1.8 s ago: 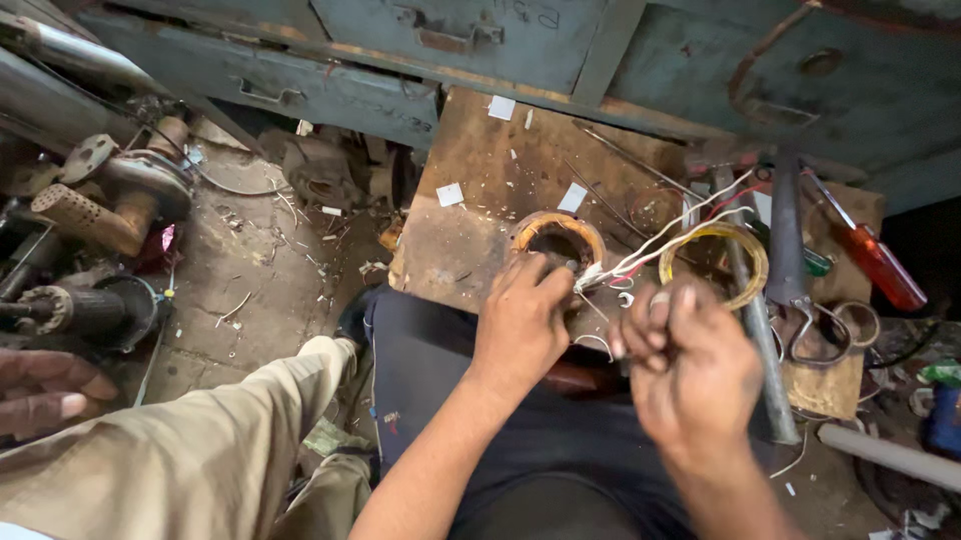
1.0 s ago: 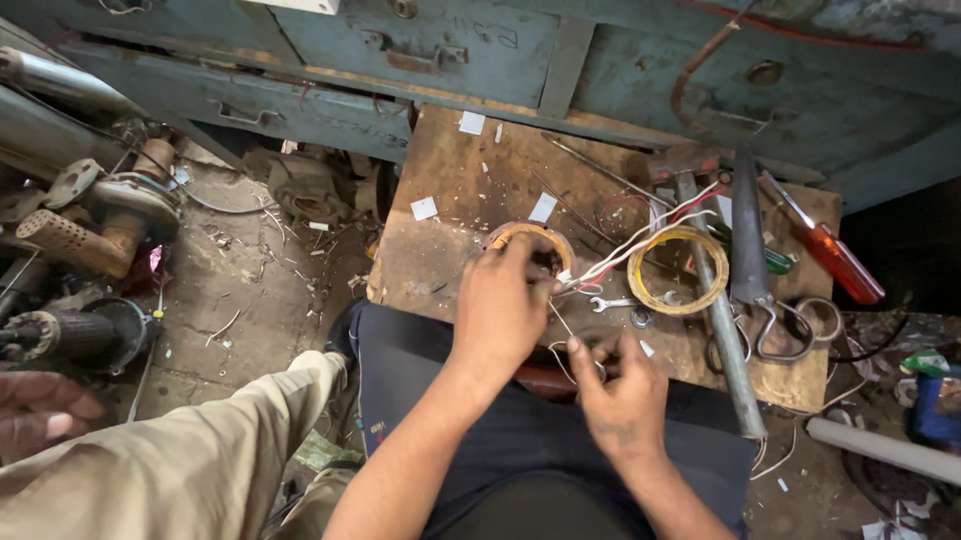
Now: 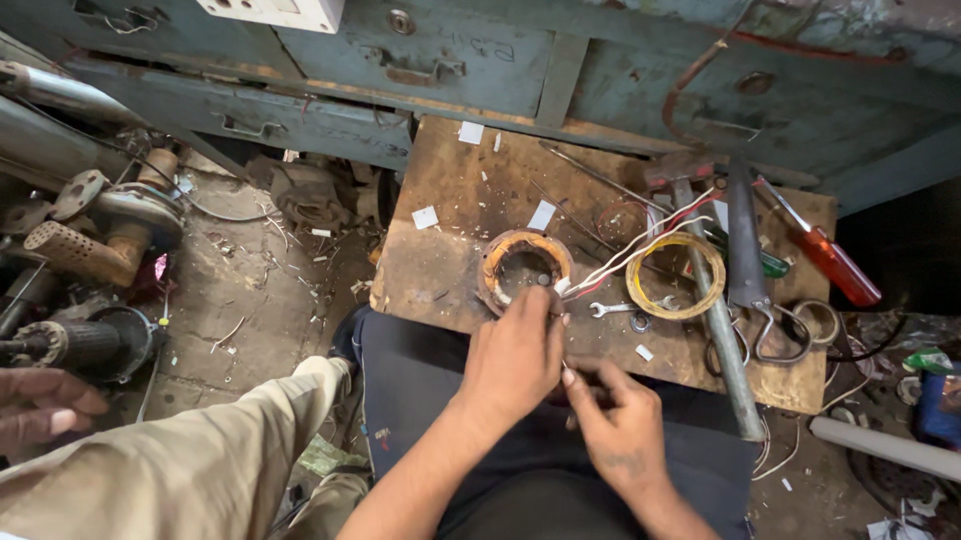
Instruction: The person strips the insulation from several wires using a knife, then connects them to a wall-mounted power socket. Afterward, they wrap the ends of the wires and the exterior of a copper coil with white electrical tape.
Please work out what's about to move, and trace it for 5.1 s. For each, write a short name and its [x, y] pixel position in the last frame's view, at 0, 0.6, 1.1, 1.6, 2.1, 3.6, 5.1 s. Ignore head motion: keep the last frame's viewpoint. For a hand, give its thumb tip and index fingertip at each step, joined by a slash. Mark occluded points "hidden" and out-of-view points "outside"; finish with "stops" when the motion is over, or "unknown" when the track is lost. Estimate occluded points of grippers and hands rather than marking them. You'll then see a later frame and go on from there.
copper coil stator with lead wires: [524, 272] [525, 269] [561, 284] [557, 277] [562, 296] stops
white binding string: [565, 364] [545, 315] [542, 316] [542, 314] [553, 378] [621, 295] [562, 381]
left hand: [563, 321]/[551, 308] [546, 307]/[547, 306] [535, 312]/[540, 309] [533, 317]/[536, 308] [562, 469]/[559, 425] [500, 321]/[486, 334] [564, 342]/[561, 334]
right hand: [570, 378]/[565, 365] [577, 329]/[576, 278] [546, 341]/[557, 306] [551, 319]/[548, 305] [578, 438]/[569, 403] [658, 257]/[655, 229] [550, 407]/[558, 396]

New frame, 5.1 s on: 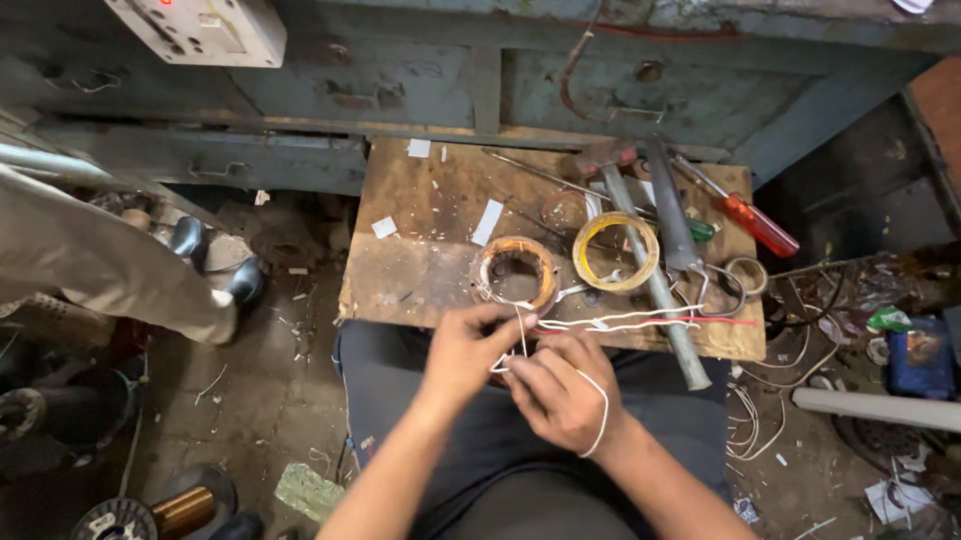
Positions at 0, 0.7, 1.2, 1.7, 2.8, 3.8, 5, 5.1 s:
large metal scissors: [680, 240] [680, 240] [680, 240] [680, 240] [606, 419] [515, 381] [708, 410] [700, 406]
white binding string: [526, 354] [546, 352] [530, 357] [540, 398] [485, 316] [456, 315] [789, 131] [743, 64]
left hand: [527, 323]/[525, 318] [472, 268]/[459, 273] [467, 289]/[460, 290] [486, 331]/[474, 313] [479, 315]/[481, 311] [466, 318]/[465, 315] [763, 49]/[767, 27] [696, 115]/[725, 80]
right hand: [514, 374]/[517, 361] [556, 366]/[560, 352] [541, 393]/[546, 361] [714, 399]/[694, 379] [671, 474]/[585, 429] [542, 423]/[494, 403] [739, 495]/[661, 423] [732, 493]/[655, 424]

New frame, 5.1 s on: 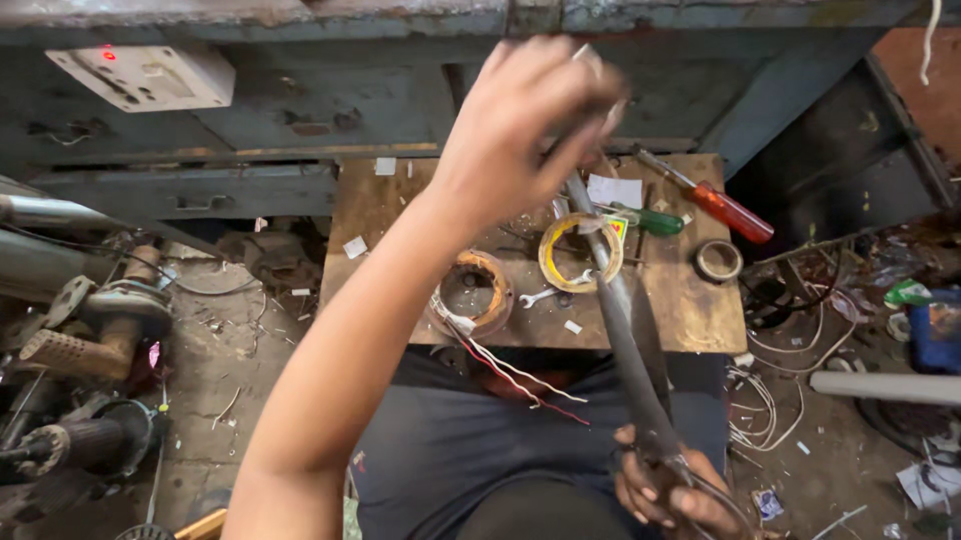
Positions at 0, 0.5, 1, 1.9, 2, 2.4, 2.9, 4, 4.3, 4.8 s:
copper coil stator with lead wires: [470, 293] [470, 293] [456, 297] [456, 298] [457, 300] [455, 305] [459, 302] [446, 302] [447, 295] [446, 292]
large metal scissors: [650, 413] [666, 418] [865, 432] [654, 422] [655, 428] [651, 427] [642, 428] [649, 470] [619, 457] [567, 422]
white binding string: [598, 83] [576, 223] stops
left hand: [593, 129]/[608, 94] [476, 388]/[502, 357] [601, 390]/[615, 364] [589, 389]/[599, 368] [588, 391]/[595, 370] [578, 383]/[593, 363] [575, 386]/[586, 364] [479, 398]/[467, 385] [498, 401]/[490, 390] [489, 409]/[501, 392]
right hand: [693, 500]/[621, 432] [695, 500]/[630, 428] [813, 534]/[781, 433] [621, 484]/[667, 406] [626, 470]/[665, 403] [643, 453]/[666, 408] [625, 472]/[656, 409] [662, 514]/[670, 462] [608, 514]/[632, 443] [576, 465]/[596, 414]

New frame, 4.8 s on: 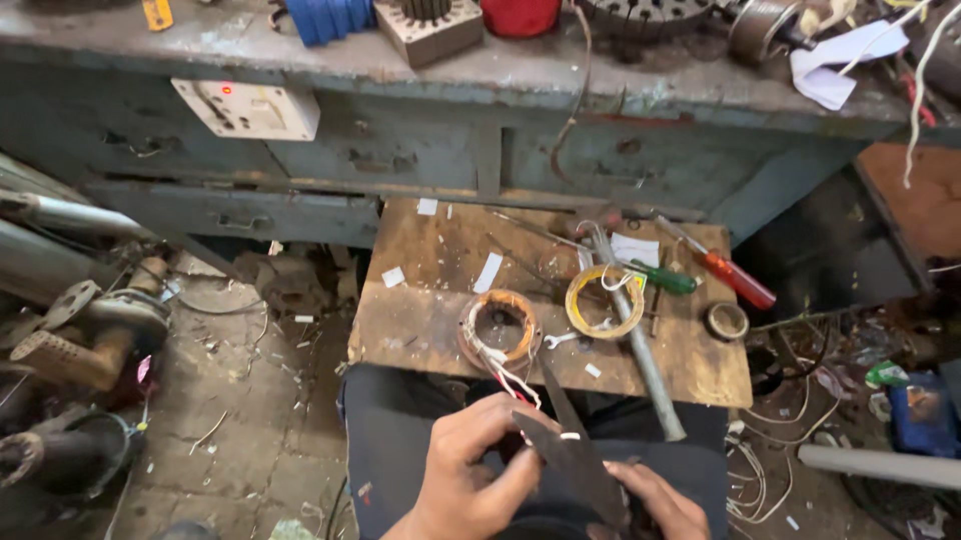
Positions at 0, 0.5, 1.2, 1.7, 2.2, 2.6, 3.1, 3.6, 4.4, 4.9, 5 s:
large metal scissors: [586, 472] [594, 469] [593, 469] [593, 465] [595, 457] [602, 452] [613, 466] [689, 407] [642, 447] [616, 450] [615, 451]
left hand: [531, 447]/[544, 431] [542, 436]/[552, 422] [541, 435]/[550, 433] [547, 439]/[554, 427] [553, 432]/[557, 416] [580, 459]/[569, 406] [593, 441]/[562, 406] [580, 398]/[532, 379] [554, 376]/[547, 357] [565, 397]/[566, 388] [564, 399]/[561, 392]
right hand: [590, 519]/[615, 467] [599, 519]/[617, 459] [602, 508]/[613, 448] [597, 511]/[613, 442] [596, 508]/[616, 438] [613, 510]/[620, 441] [611, 533]/[619, 458] [652, 477]/[670, 419] [617, 501]/[633, 425] [607, 505]/[618, 433] [606, 504]/[617, 432]

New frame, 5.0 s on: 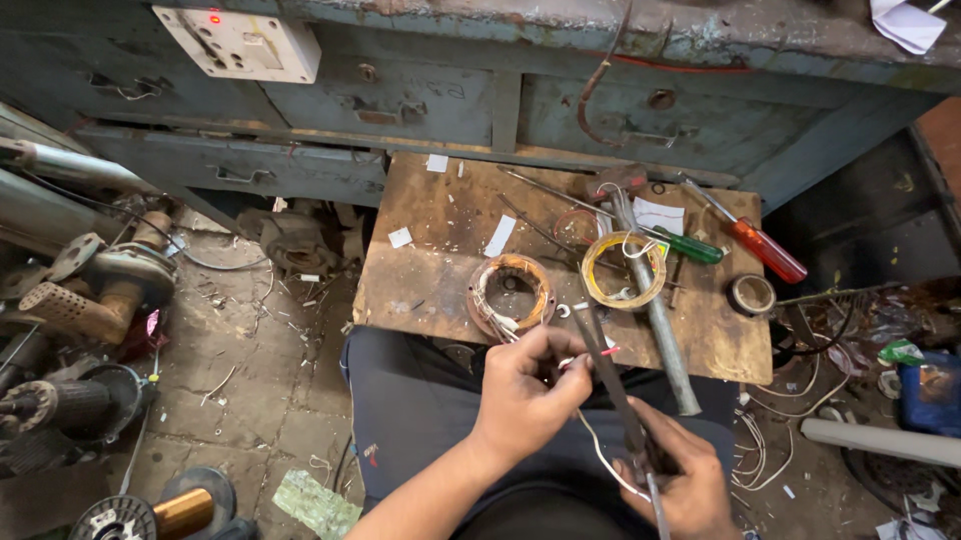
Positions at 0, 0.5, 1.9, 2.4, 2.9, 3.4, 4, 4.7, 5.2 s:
large metal scissors: [628, 415] [634, 411] [604, 415] [613, 410] [640, 429] [706, 339] [680, 280] [663, 293] [663, 293]
left hand: [584, 364]/[581, 357] [583, 382]/[583, 377] [555, 392]/[569, 383] [614, 429]/[587, 371] [597, 384]/[556, 385] [574, 371]/[561, 353] [500, 413]/[499, 386] [499, 450]/[509, 434] [580, 406]/[582, 376]
right hand: [616, 467]/[631, 397] [631, 455]/[648, 394] [612, 469]/[627, 398] [629, 474]/[628, 401] [631, 446]/[648, 390] [697, 390]/[733, 332] [690, 335]/[730, 293] [682, 401]/[663, 362] [629, 409]/[636, 395]

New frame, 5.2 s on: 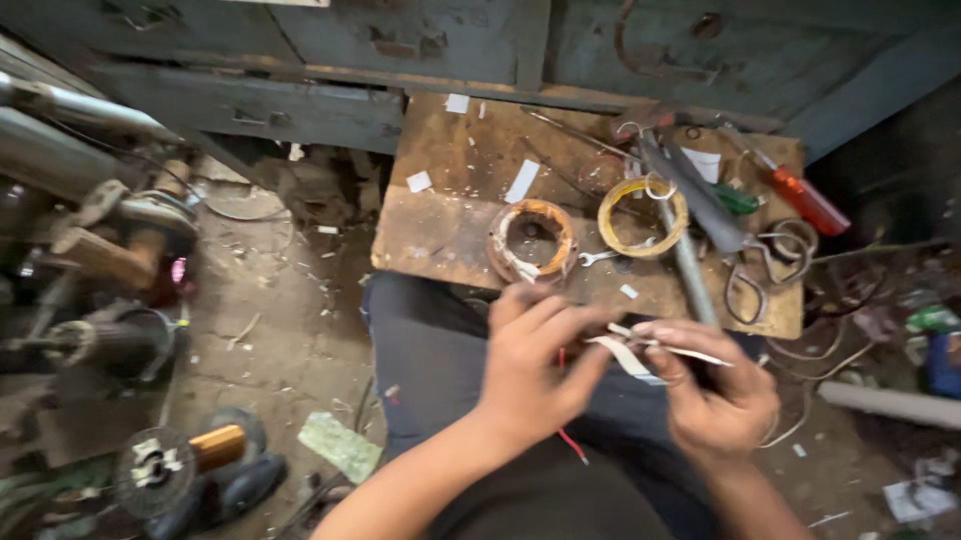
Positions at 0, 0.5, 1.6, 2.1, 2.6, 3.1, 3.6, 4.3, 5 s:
copper coil stator with lead wires: [532, 243] [543, 240] [527, 225] [492, 198] [433, 150] [421, 132] [399, 148] [422, 136] [420, 164]
left hand: [606, 341]/[610, 311] [675, 354]/[703, 326] [488, 272]/[502, 221] [491, 244]/[489, 219] [466, 148]/[459, 141] [472, 130]/[469, 125] [324, 53]/[326, 43] [437, 167]/[403, 125] [379, 157]/[340, 131]
right hand: [655, 349]/[665, 335] [722, 349]/[739, 342] [607, 246]/[585, 245] [570, 164]/[548, 170] [378, 48]/[368, 45] [362, 34]/[353, 22] [352, 33]/[375, 21] outside/[336, 0] [298, 16]/[299, 17]

